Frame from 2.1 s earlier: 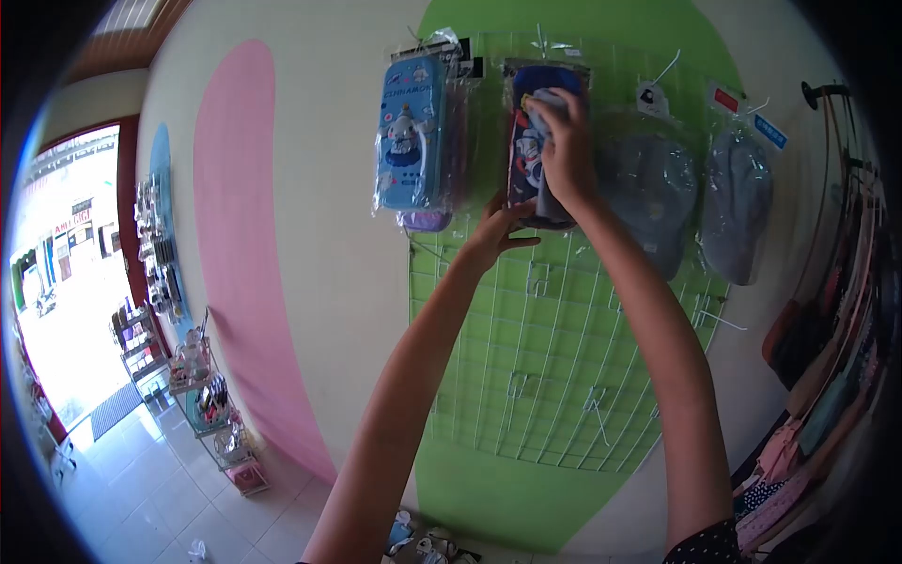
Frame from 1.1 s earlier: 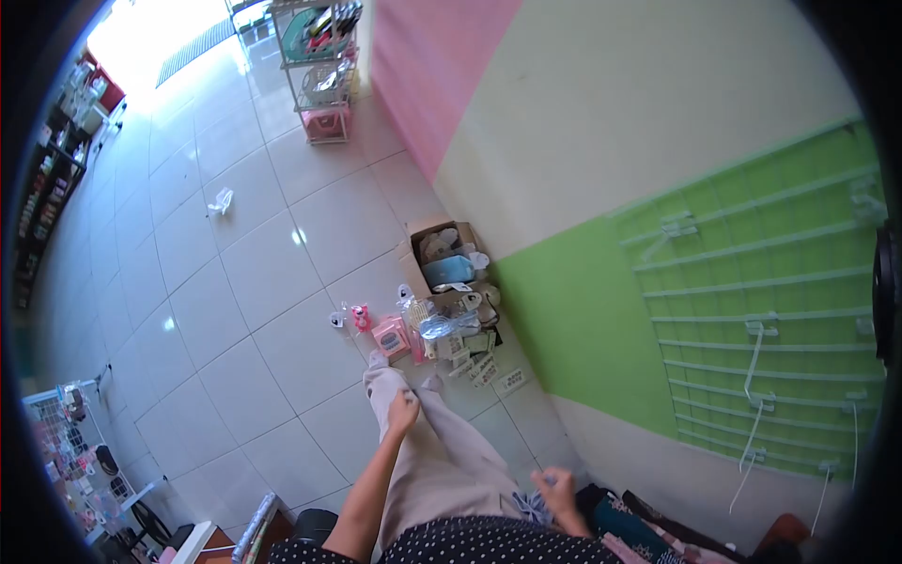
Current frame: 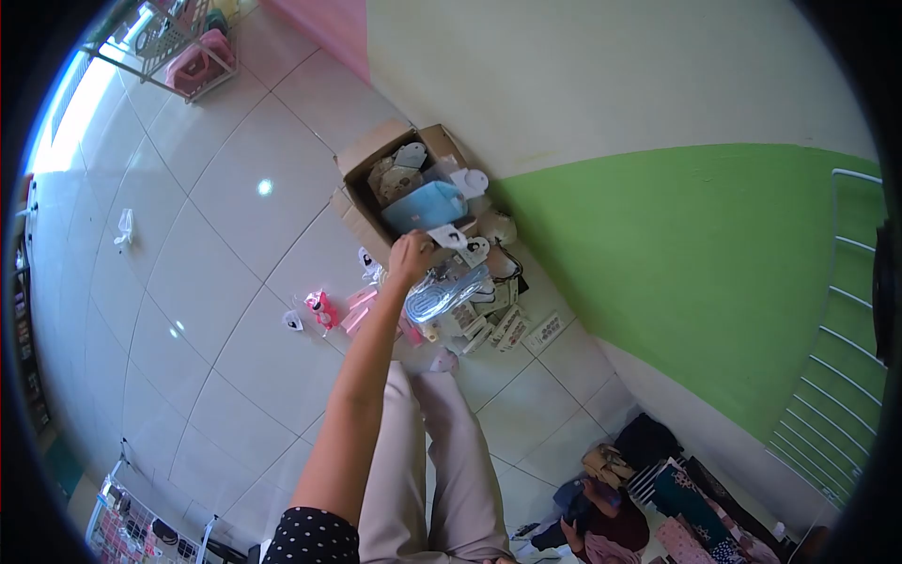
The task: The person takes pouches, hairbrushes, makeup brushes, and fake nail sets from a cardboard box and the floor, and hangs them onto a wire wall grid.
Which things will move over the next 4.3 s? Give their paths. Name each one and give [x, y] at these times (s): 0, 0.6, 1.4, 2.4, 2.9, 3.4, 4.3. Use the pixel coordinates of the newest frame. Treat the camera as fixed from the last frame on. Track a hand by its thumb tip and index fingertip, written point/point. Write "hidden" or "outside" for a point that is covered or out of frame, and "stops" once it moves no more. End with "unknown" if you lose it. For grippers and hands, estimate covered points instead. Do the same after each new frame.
pink floral pouch: [445, 251] [459, 536] hidden hidden outside hidden [780, 550]
left hand: [430, 255]/[428, 247] [354, 560]/[314, 518] unknown
right hand: [488, 557]/outside outside unknown

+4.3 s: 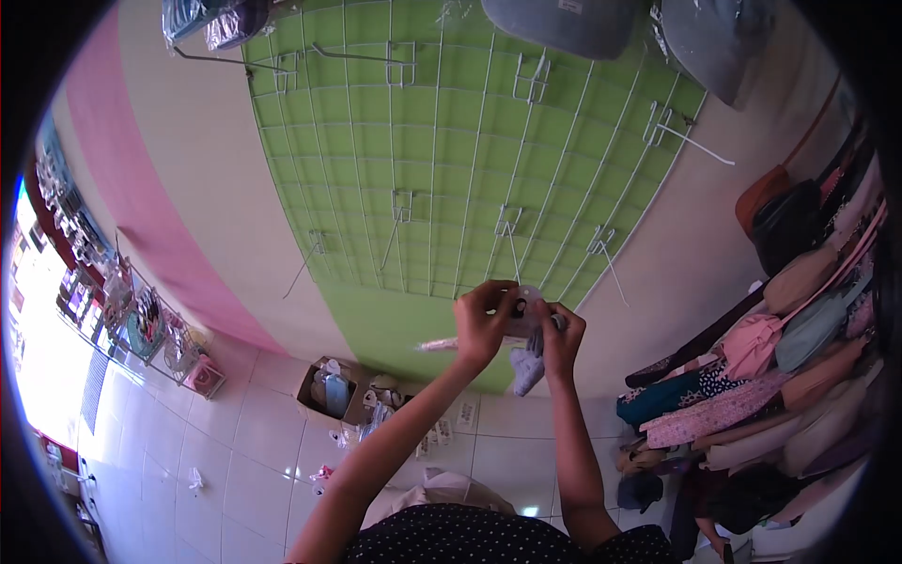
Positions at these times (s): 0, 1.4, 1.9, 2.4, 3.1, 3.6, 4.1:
gray cleaning cloth: [527, 364] hidden hidden hidden [256, 425] [292, 413] [438, 407]
pink floral pouch: [493, 336] [492, 276] stops
light blue pouch: [335, 393] [335, 393] [330, 396] [323, 399] [357, 410] [369, 397] [416, 421]
left hand: [516, 294]/[513, 288] [351, 467]/[340, 461] unknown
right hand: [539, 302]/[537, 316] [449, 498]/[454, 495] unknown

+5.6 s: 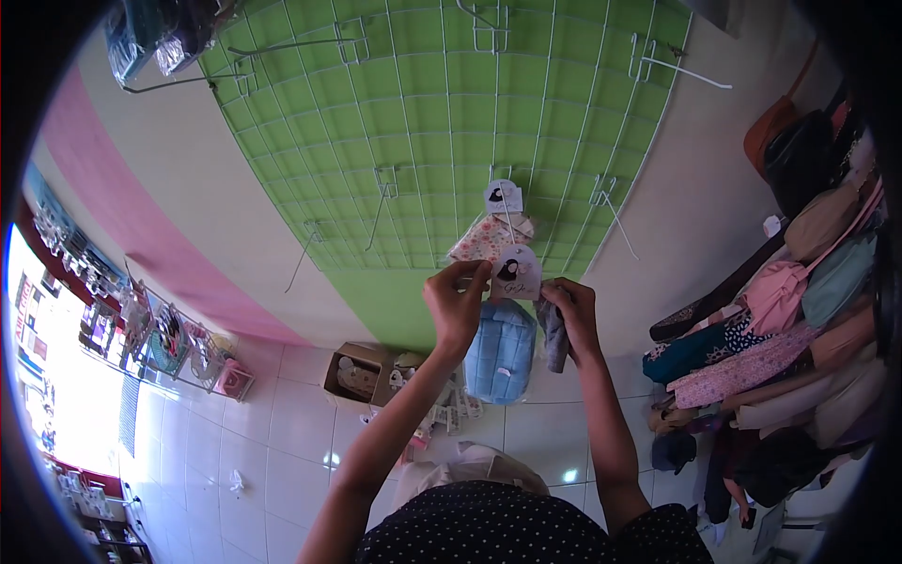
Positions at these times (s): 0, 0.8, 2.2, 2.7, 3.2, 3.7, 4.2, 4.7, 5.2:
gray cleaning cloth: [552, 331] [536, 258] hidden hidden hidden [347, 394] [439, 383] [453, 349] [468, 310]
light blue pouch: [499, 351] [495, 265] stops
cream pouch with animal print: [355, 378] [355, 378] [355, 378] [349, 384] [339, 395] [316, 421] [373, 400] [461, 428] [393, 398]
cream pouch with leaf print: hidden hidden hidden hidden hidden hidden hidden [383, 415] [419, 484]
left hand: [488, 265]/[481, 265] [481, 206]/[479, 203] unknown
right hand: [545, 290]/[539, 296] [525, 216]/[527, 217] unknown

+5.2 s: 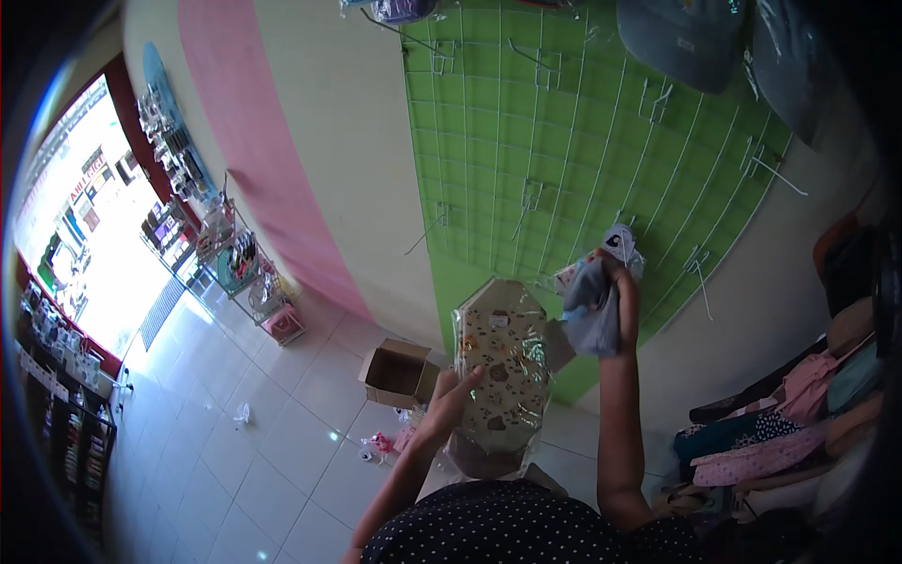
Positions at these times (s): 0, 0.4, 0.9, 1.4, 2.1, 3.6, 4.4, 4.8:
gray cleaning cloth: [592, 310] [528, 326] [549, 359] [598, 381] [622, 365] [478, 379] [630, 370] [627, 368]
cream pouch with animal print: [500, 367] [508, 351] [493, 364] [522, 371] [584, 338] [595, 288] stops
cream pouch with leaf print: [488, 454] [509, 451] hidden hidden [469, 379] [476, 357] [554, 355] [554, 358]
left hand: [481, 368]/[490, 371] [489, 365]/[504, 378] [459, 352]/[480, 354] [497, 375]/[496, 374] [473, 376]/[473, 379] [458, 353]/[466, 344] [595, 376]/[620, 343] [598, 375]/[615, 338]
right hand: [604, 267]/[589, 258] [527, 357]/[522, 320] [551, 353]/[546, 320] [609, 334]/[596, 350] [636, 319]/[634, 322] [487, 382]/[486, 356] [632, 308]/[624, 309] [623, 302]/[616, 312]

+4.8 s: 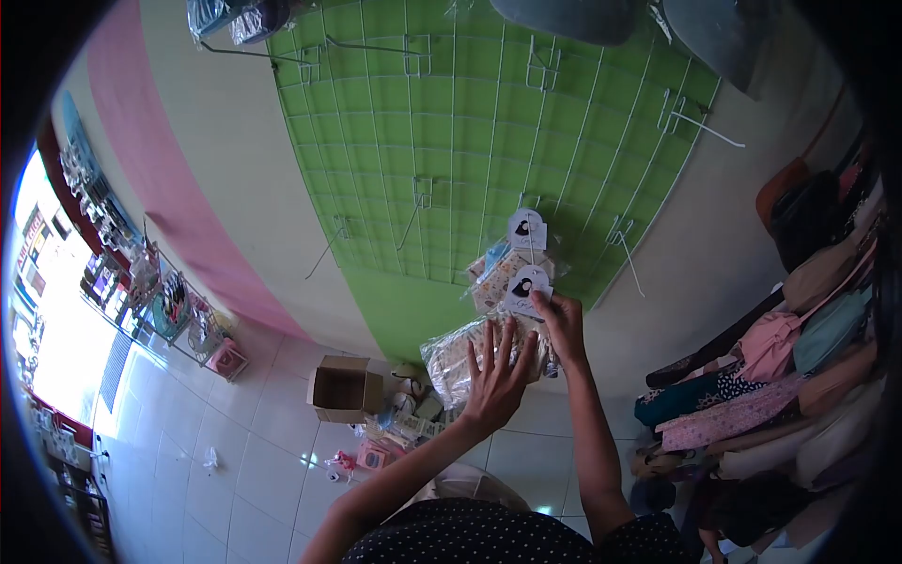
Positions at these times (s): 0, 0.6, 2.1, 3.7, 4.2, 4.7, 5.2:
gray cleaning cloth: [551, 364] [560, 296] hidden [473, 372] [530, 408] [577, 435] [588, 407]
cream pouch with leaf print: [476, 360] [510, 289] [504, 282] stops
white drawstring pouch: hidden hidden [401, 403] [434, 365] [479, 390] [521, 442] [524, 422]
left hand: [521, 374]/[531, 335] [366, 491]/[341, 471] [410, 402]/[410, 398] [404, 409]/[404, 386] [433, 416]/[436, 389] [514, 426]/[514, 406] [514, 394]/[508, 380]
right hand: [535, 294]/[530, 304] [535, 243]/[550, 242] [491, 506]/[496, 510] [473, 366]/[473, 337] [520, 362]/[508, 357] [531, 409]/[525, 415] [564, 397]/[566, 387]

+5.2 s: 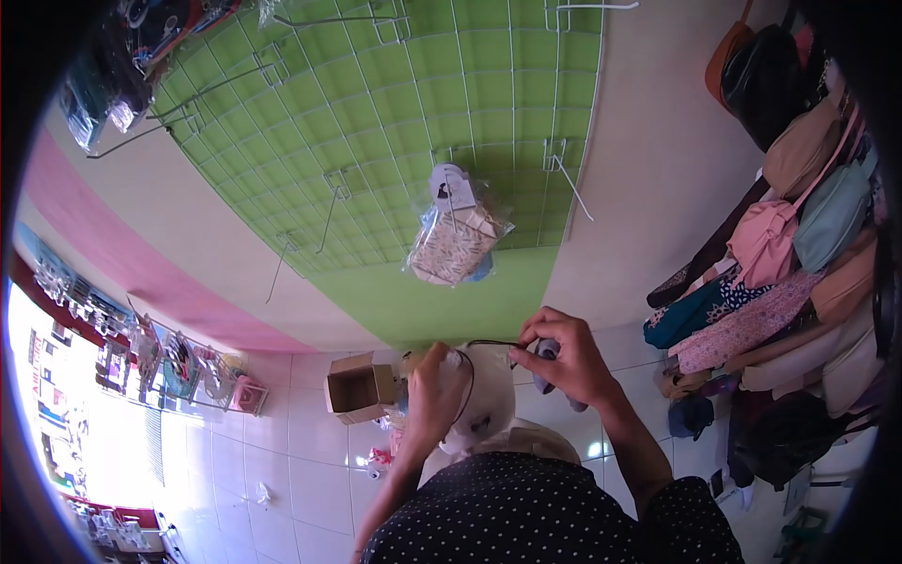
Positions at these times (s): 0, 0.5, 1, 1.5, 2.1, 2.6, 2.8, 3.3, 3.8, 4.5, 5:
gray cleaning cloth: [550, 364] [512, 383] [526, 380] [585, 375] [592, 386] [590, 363] [597, 360] [601, 345] [618, 232] [580, 213] [588, 279]
white drawstring pouch: [482, 395] [469, 351] [466, 361] [539, 411] [537, 393] [534, 377] [529, 370] [543, 376] [570, 252] [538, 259] [521, 267]
left hand: [465, 367]/[458, 352] [437, 320]/[429, 315] [439, 324]/[430, 324] [508, 368]/[507, 364] [534, 358]/[524, 349] [538, 331]/[536, 327] [547, 321]/[540, 317] [574, 278]/[568, 292] [573, 182]/[571, 189] [553, 183]/[546, 184] [535, 320]/[513, 292]
right hand: [518, 359]/[520, 347] [482, 390]/[477, 372] [502, 368]/[503, 359] [533, 368]/[534, 359] [550, 345]/[539, 347] [556, 340]/[554, 317] [572, 324]/[570, 314] [587, 286]/[585, 283] [592, 185]/[591, 191] [561, 164]/[562, 170] [583, 239]/[580, 240]

